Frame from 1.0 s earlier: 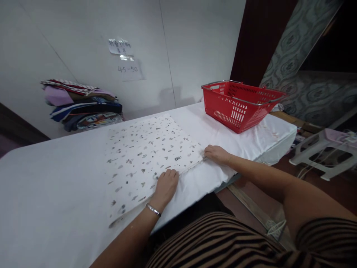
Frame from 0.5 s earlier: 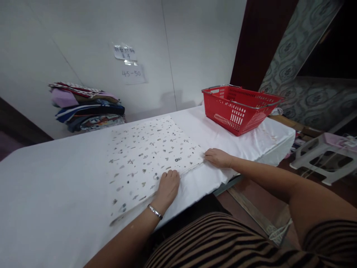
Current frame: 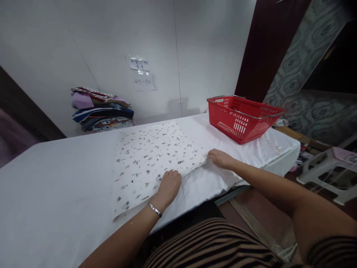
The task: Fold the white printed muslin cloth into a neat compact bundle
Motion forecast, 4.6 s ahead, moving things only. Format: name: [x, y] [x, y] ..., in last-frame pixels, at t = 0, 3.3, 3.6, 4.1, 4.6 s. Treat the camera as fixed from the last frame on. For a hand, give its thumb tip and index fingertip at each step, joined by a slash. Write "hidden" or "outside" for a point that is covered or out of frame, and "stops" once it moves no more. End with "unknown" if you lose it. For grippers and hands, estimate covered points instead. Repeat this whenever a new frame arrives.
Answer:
right hand: [210, 160]/[208, 162] [156, 141]/[158, 137] [177, 145]/[179, 139] [191, 146]/[192, 140] [205, 158]/[206, 152]

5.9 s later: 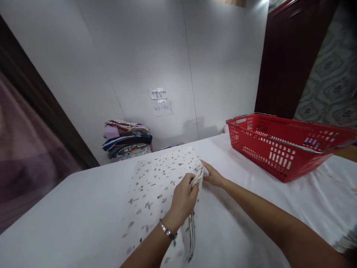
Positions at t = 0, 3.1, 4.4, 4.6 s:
white printed muslin cloth: [165, 190] [174, 177] [177, 194] [177, 193]
left hand: [195, 184]/[197, 182] [118, 216]/[119, 218] outside/[135, 253] [142, 253]/[155, 240]
right hand: [201, 177]/[199, 161] [239, 176]/[234, 177] [234, 209]/[225, 205] [220, 210]/[213, 207]

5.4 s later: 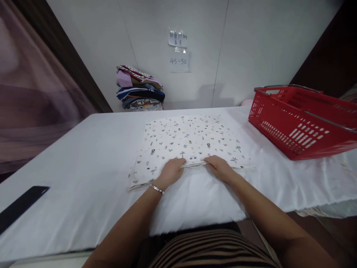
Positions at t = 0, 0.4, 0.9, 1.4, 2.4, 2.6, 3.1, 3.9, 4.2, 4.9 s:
left hand: [180, 168]/[186, 165] [191, 174]/[189, 168] [189, 167]/[189, 171] [189, 169]/[193, 171] [194, 169]/[196, 169] [195, 171]/[196, 170] [190, 170]/[193, 171] [194, 170]/[195, 170] [193, 169]/[196, 167] [195, 171]/[197, 172]
right hand: [208, 164]/[202, 161] [206, 172]/[203, 167] [206, 167]/[203, 167] [205, 165]/[203, 166] [205, 167]/[201, 166] [205, 167]/[201, 166] [205, 167]/[201, 167] [204, 170]/[200, 168] [204, 166]/[201, 165] [204, 166]/[200, 165]

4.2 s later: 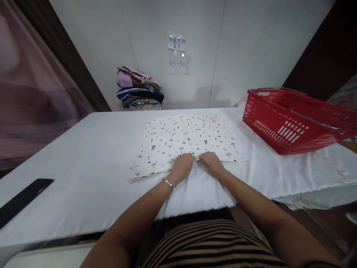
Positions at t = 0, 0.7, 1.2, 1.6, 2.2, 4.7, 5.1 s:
white printed muslin cloth: [187, 139] [187, 140] [187, 140] [181, 140] stops
right hand: [201, 160]/[198, 159] [201, 160]/[197, 159] [202, 162]/[198, 161] [205, 162]/[201, 158] [252, 159]/[248, 151] [242, 159]/[245, 160] [248, 155]/[250, 156]

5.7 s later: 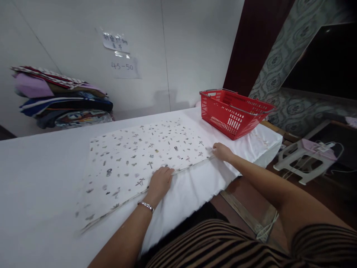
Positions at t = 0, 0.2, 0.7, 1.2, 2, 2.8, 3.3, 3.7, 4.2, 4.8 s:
left hand: [170, 175]/[174, 171] [170, 175]/[173, 171] [169, 176]/[174, 173] [169, 176]/[174, 173] [176, 173]/[175, 174] [174, 170]/[175, 171] [173, 171]/[175, 173] stops
right hand: [214, 153]/[213, 151] [209, 158]/[205, 158] [202, 156]/[200, 158] [203, 159]/[201, 161] [197, 161]/[196, 163] [194, 163]/[192, 164] [194, 161]/[192, 162] [196, 165]/[193, 166] [197, 163]/[193, 165] [197, 162]/[193, 164]

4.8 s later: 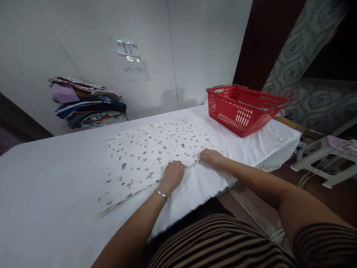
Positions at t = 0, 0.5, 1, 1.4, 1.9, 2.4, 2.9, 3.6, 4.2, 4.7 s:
white printed muslin cloth: [156, 152] [156, 152] [156, 152] [155, 152] [156, 152] [156, 153] [157, 154] [169, 151] stops
left hand: [181, 168]/[182, 170] [183, 169]/[183, 170] [182, 169]/[183, 169] [181, 170]/[184, 169] [180, 171]/[184, 169] [179, 173]/[185, 167] [181, 174]/[187, 168] [184, 176]/[189, 167] [185, 175]/[185, 162] [107, 219]/[109, 218]
right hand: [203, 158]/[200, 160] [203, 161]/[199, 161] [204, 159]/[200, 160] [206, 159]/[201, 160] [209, 157]/[204, 155] [213, 156]/[208, 155] [216, 154]/[214, 155] [209, 169]/[201, 163] [187, 175]/[185, 174] [187, 175]/[186, 172]

